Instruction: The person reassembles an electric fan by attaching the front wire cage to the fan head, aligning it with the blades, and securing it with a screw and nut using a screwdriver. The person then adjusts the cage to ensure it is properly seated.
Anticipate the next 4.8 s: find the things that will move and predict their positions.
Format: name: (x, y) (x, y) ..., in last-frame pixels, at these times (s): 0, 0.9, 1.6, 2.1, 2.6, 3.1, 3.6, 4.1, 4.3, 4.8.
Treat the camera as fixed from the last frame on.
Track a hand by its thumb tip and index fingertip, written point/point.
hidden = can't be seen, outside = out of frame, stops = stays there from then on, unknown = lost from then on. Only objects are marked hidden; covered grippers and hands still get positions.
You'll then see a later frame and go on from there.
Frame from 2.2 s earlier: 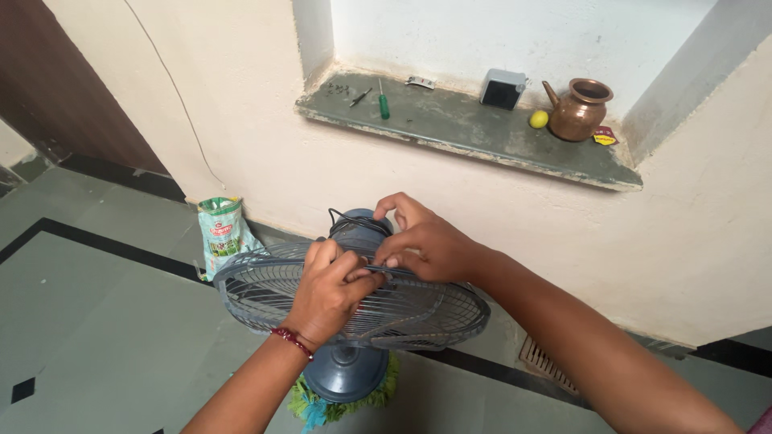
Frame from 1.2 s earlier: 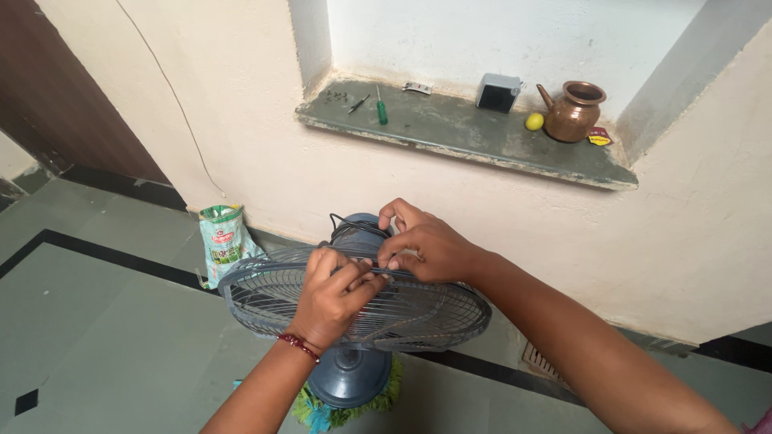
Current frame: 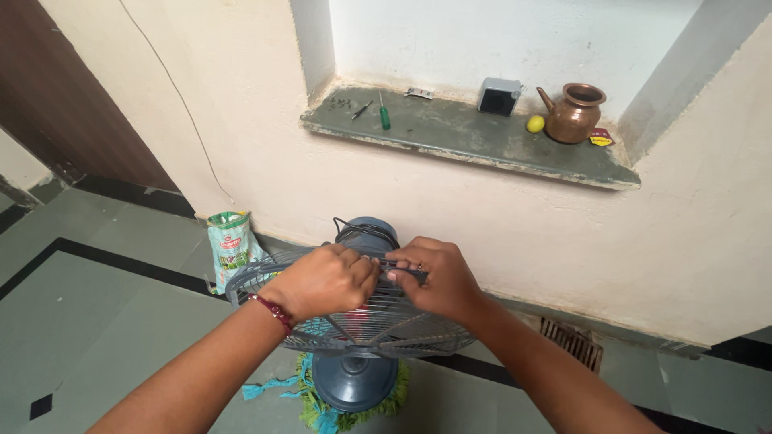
front wire fan cage: (356, 323) (352, 323) (339, 324) (338, 323) (352, 324) (365, 312) stops
left hand: (357, 278)/(366, 263) (384, 276)/(397, 277) (370, 272)/(385, 278) (367, 249)/(376, 241) (320, 291)/(330, 277) (299, 154)/(309, 153) (273, 107)/(297, 102) (300, 99)/(314, 102) (304, 115)/(317, 116) (307, 127)/(311, 131)
right hand: (391, 277)/(387, 258) (406, 278)/(405, 282) (396, 275)/(411, 305) (399, 283)/(410, 302) (396, 276)/(410, 276) (381, 186)/(400, 184) (357, 139)/(374, 140) (418, 144)/(426, 142) (419, 147)/(426, 141) (426, 148)/(428, 149)

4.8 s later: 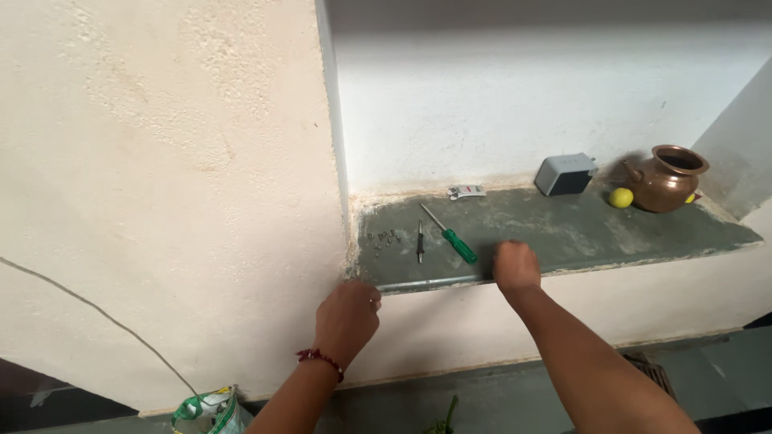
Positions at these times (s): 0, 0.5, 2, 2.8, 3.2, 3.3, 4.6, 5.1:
left hand: (371, 303)/(375, 306) (376, 264)/(372, 266) outside outside outside outside outside outside
right hand: (500, 258)/(500, 257) (520, 253)/(517, 249) outside outside outside outside outside outside

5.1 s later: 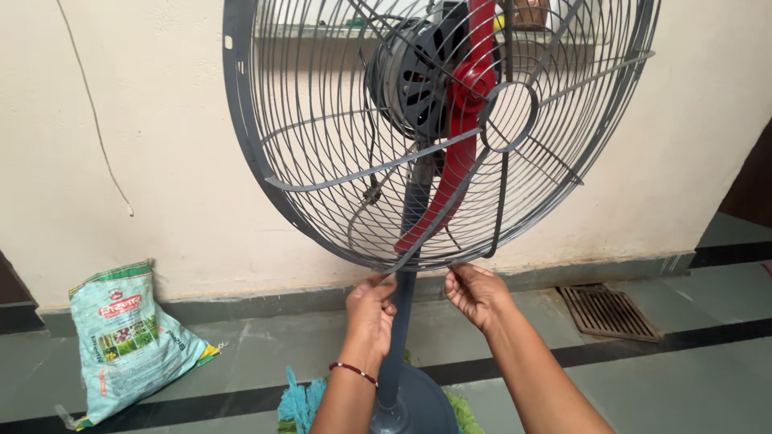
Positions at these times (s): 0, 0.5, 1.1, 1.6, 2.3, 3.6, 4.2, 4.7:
front wire fan cage: (464, 127) (452, 127) (445, 125) (447, 129) (436, 131) (455, 120) stops
left hand: (390, 282)/(387, 274) (400, 275)/(389, 283) (405, 268)/(393, 279) (407, 270)/(397, 272) (403, 274)/(403, 273) (401, 260)/(406, 265) stops
right hand: (456, 264)/(456, 266) (453, 268)/(451, 269) (442, 264)/(440, 267) (443, 263)/(439, 266) (442, 273)/(442, 271) (423, 262)/(423, 262) (428, 261)/(428, 262) (422, 263)/(420, 262)

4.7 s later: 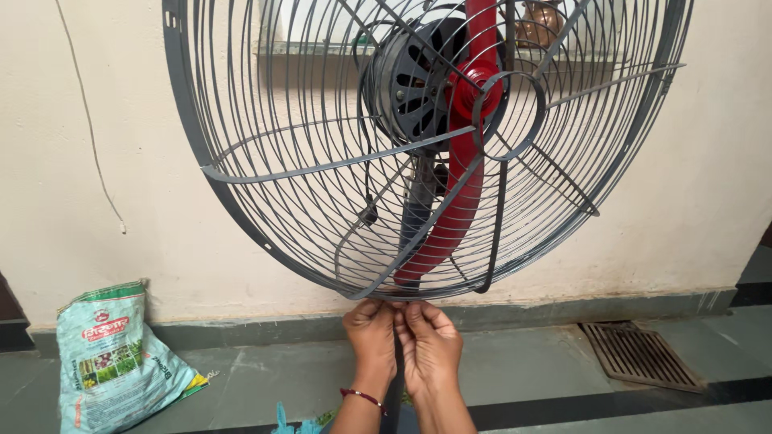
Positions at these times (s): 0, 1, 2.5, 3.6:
left hand: (393, 300)/(398, 302) (397, 297)/(400, 297) (331, 295)/(372, 289) (319, 296)/(374, 299)
right hand: (416, 305)/(415, 304) (409, 296)/(413, 289) (403, 296)/(406, 286) (380, 336)/(381, 320)

